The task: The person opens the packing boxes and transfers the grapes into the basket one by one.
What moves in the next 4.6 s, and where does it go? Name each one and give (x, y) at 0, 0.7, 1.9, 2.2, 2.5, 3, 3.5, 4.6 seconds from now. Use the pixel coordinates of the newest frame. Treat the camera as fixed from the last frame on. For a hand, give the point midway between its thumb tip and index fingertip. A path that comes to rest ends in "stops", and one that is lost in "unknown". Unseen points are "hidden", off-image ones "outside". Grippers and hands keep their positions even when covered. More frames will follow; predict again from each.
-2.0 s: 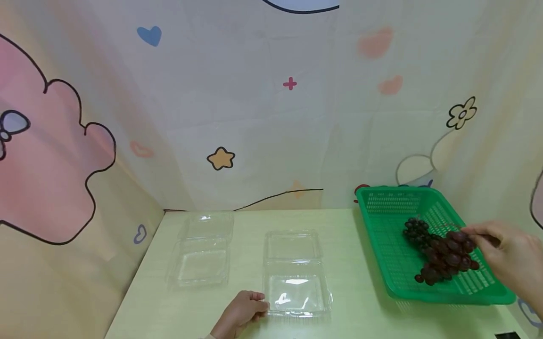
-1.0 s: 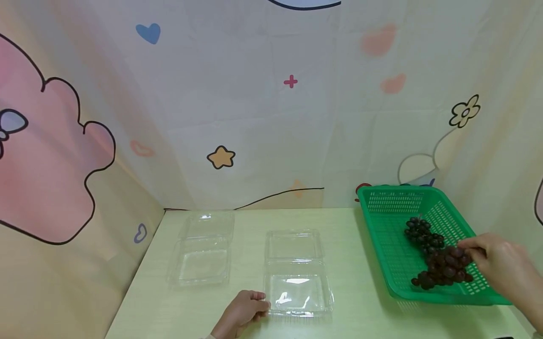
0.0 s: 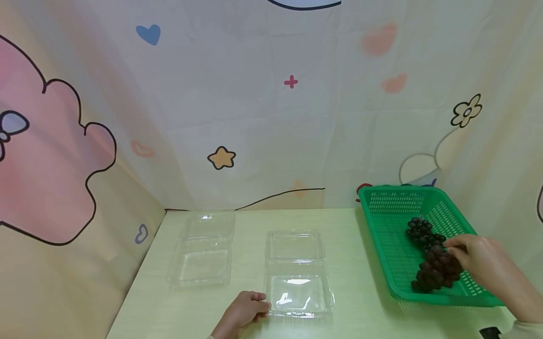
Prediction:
bunch of red grapes: (438, 270) (427, 262) (409, 249) (408, 248) (408, 247) (407, 246) (404, 247) (400, 246)
right hand: (438, 242) (421, 231) (405, 221) (402, 218) (400, 217) (395, 213) (390, 212) (385, 211)

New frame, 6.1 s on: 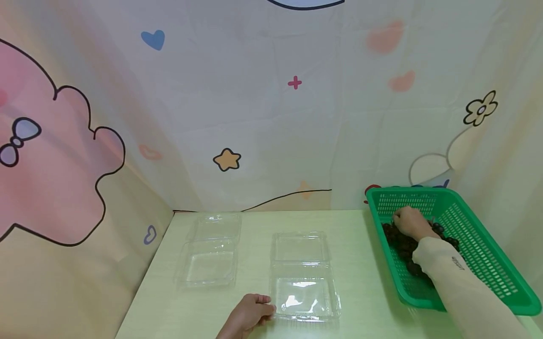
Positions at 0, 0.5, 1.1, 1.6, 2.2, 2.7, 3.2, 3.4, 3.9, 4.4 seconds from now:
clear plastic clamshell box: (303, 276) (303, 277) (303, 276) (303, 276) (302, 270) (300, 262) (300, 257) (299, 255) (299, 252) hidden
left hand: (278, 296) (278, 297) (278, 296) (278, 295) (279, 288) (279, 279) (279, 273) (279, 271) (279, 266) unknown
right hand: (391, 217) (386, 219) (386, 220) (384, 212) (389, 219) (390, 220) (386, 225) (384, 228) (380, 234) unknown

